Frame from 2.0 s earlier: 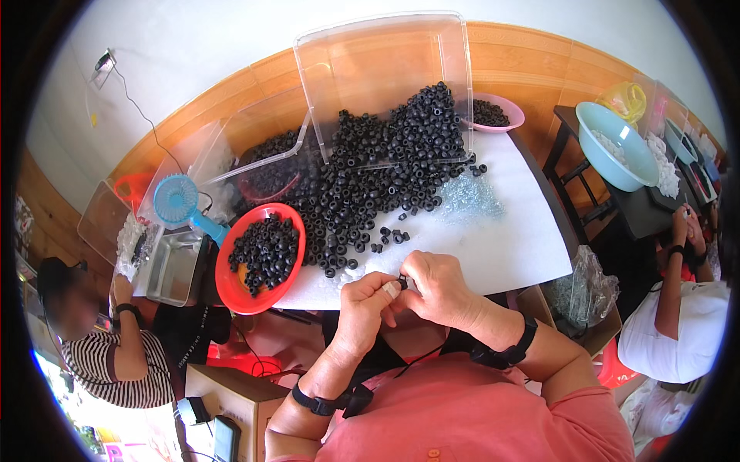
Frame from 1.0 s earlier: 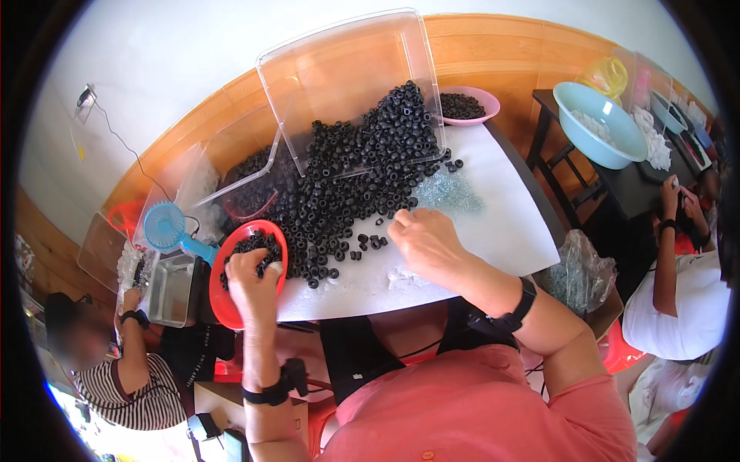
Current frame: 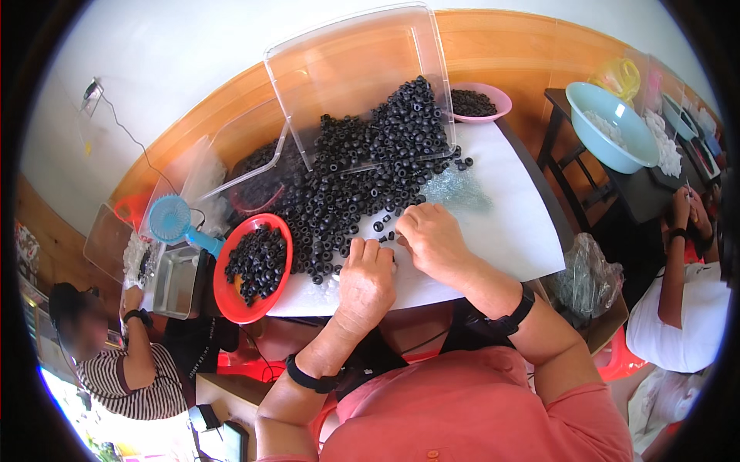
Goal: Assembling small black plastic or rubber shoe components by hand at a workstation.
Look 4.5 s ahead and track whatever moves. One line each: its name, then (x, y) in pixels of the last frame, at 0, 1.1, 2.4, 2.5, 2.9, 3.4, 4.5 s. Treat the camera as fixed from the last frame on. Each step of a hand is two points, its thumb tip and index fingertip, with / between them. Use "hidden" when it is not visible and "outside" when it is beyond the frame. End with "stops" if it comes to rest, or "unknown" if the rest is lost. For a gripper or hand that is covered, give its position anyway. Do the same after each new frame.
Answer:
left hand: (389, 267)/(386, 263) (380, 279)/(384, 271) (387, 286)/(387, 279) stops
right hand: (405, 239)/(404, 232) (392, 271)/(398, 269) (387, 278)/(392, 274) stops

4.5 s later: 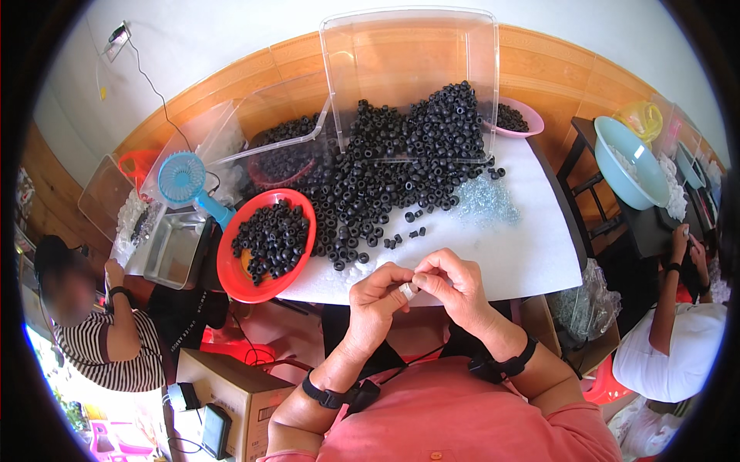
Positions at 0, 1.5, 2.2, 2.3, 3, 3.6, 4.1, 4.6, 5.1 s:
round black plastic shell: (413, 286) (414, 288) (414, 288) (414, 288) (408, 280) (400, 267) (401, 273) (407, 277) (408, 280)
left hand: (413, 287)/(415, 279) (413, 290)/(416, 281) (414, 288)/(417, 280) (414, 287)/(416, 279) (405, 281)/(406, 271) (395, 269)/(400, 260) (396, 275)/(400, 266) (402, 280)/(407, 268) (405, 284)/(409, 271)
right hand: (418, 276)/(422, 272) (419, 278)/(422, 274) (418, 278)/(423, 273) (417, 279)/(422, 273) (417, 273)/(415, 270) (446, 242)/(452, 240) (427, 229)/(425, 224) (421, 235)/(418, 230) (445, 247)/(442, 243)

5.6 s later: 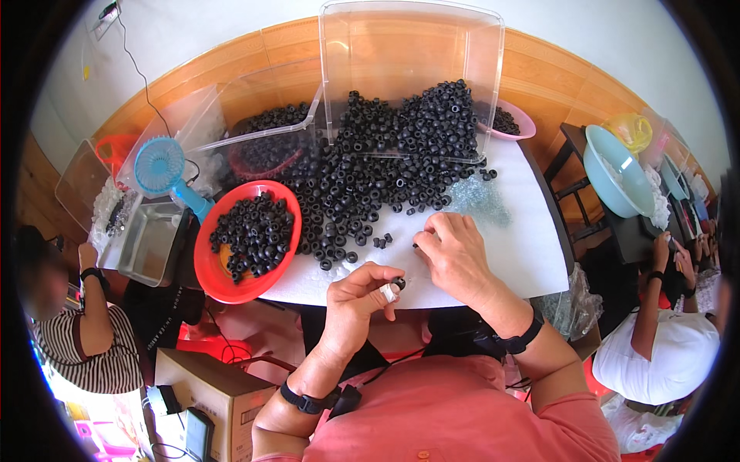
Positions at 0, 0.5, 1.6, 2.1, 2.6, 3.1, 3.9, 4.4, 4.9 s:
round black plastic shell: (399, 283) (398, 284) (398, 286) (398, 289) (402, 293) stops
left hand: (395, 288)/(400, 273) (396, 290)/(399, 275) (395, 292)/(399, 276) (396, 295)/(400, 280) (400, 300)/(404, 281) (402, 302)/(407, 284) stops

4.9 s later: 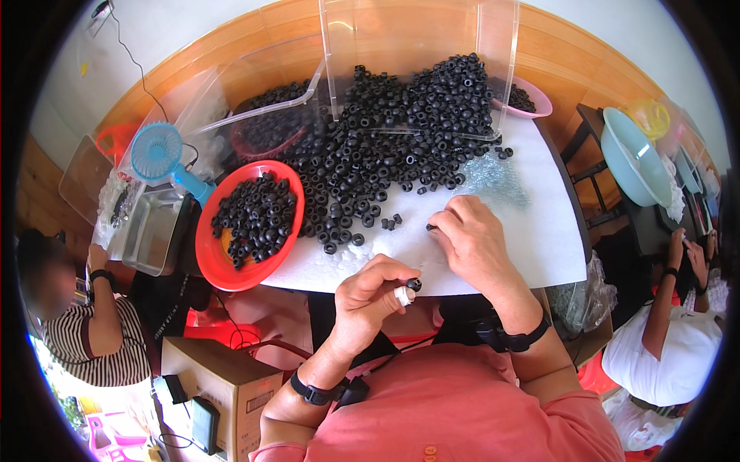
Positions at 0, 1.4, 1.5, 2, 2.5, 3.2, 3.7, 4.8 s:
round black plastic shell: (414, 284) (407, 244) (407, 245) (414, 250) (411, 248) (408, 246) stops
left hand: (412, 293)/(416, 274) (402, 249)/(408, 234) (402, 250)/(408, 234) (410, 253)/(415, 238) (406, 252)/(414, 238) (406, 248)/(407, 238) stops
right hand: (437, 234)/(440, 227) (448, 243)/(443, 239) (447, 240)/(443, 235) (438, 236)/(443, 236) (424, 233)/(431, 230) (415, 235)/(419, 233) (421, 238)/(423, 235) (410, 246)/(420, 240)

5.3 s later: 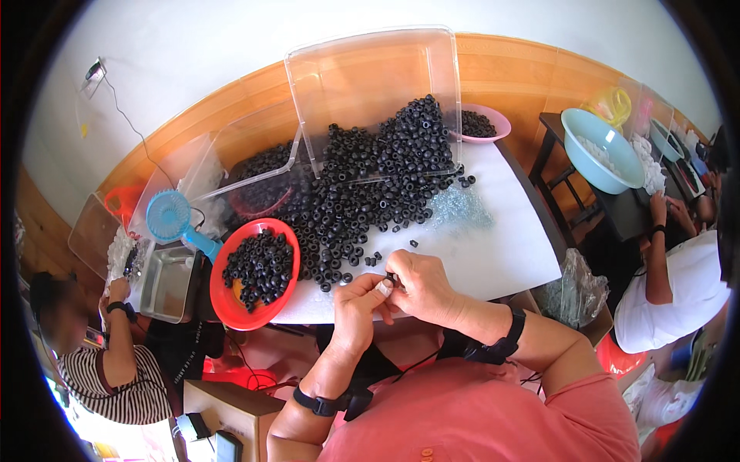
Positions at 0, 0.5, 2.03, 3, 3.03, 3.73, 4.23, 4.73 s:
round black plastic shell: (390, 280) (389, 281) (358, 288) hidden hidden hidden hidden hidden
left hand: (387, 282)/(395, 285) (386, 285)/(395, 286) (348, 291)/(351, 286) (403, 248)/(400, 212) (410, 242)/(406, 201) (409, 231)/(399, 189) (401, 252)/(390, 219) (382, 281)/(383, 250)
right hand: (387, 284)/(397, 272) (387, 285)/(396, 274) (411, 276)/(413, 267) (455, 264)/(453, 258) (454, 264)/(452, 258) (445, 267)/(445, 262) (449, 265)/(451, 262) (452, 267)/(453, 262)

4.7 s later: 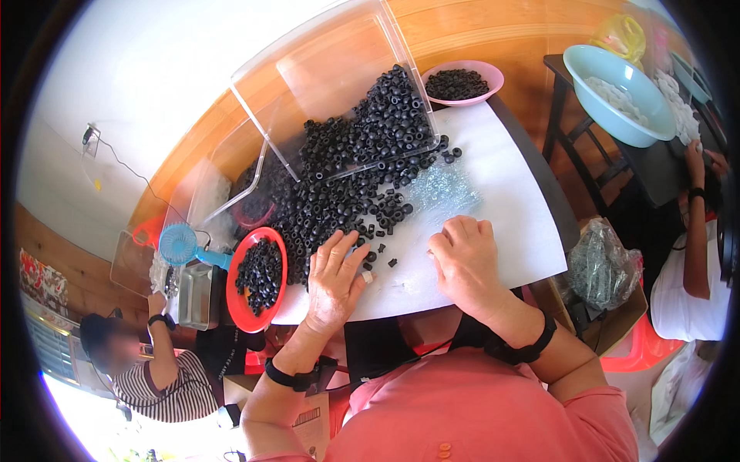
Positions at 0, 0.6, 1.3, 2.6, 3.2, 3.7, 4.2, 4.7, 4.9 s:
round black plastic shell: hidden (369, 264) (380, 274) (375, 283) (377, 285) (346, 264) (351, 262) (366, 276) (369, 277)
small black plastic insert: (392, 262) (392, 262) (392, 262) hidden hidden (347, 307) (350, 294) (353, 280) (352, 277)
left hand: (369, 276)/(364, 246) (362, 272)/(360, 259) (377, 277)/(378, 269) (368, 286)/(374, 273) (375, 290)/(379, 276) (344, 270)/(347, 255) (347, 267)/(349, 254) (361, 281)/(365, 266) (365, 282)/(368, 269)
right hand: (440, 257)/(439, 252) (442, 249)/(443, 247) (445, 248)/(442, 246) (406, 253)/(399, 251) (407, 251)/(407, 249) (363, 304)/(362, 297) (363, 316)/(354, 314) (367, 276)/(369, 270) (364, 271)/(367, 267)

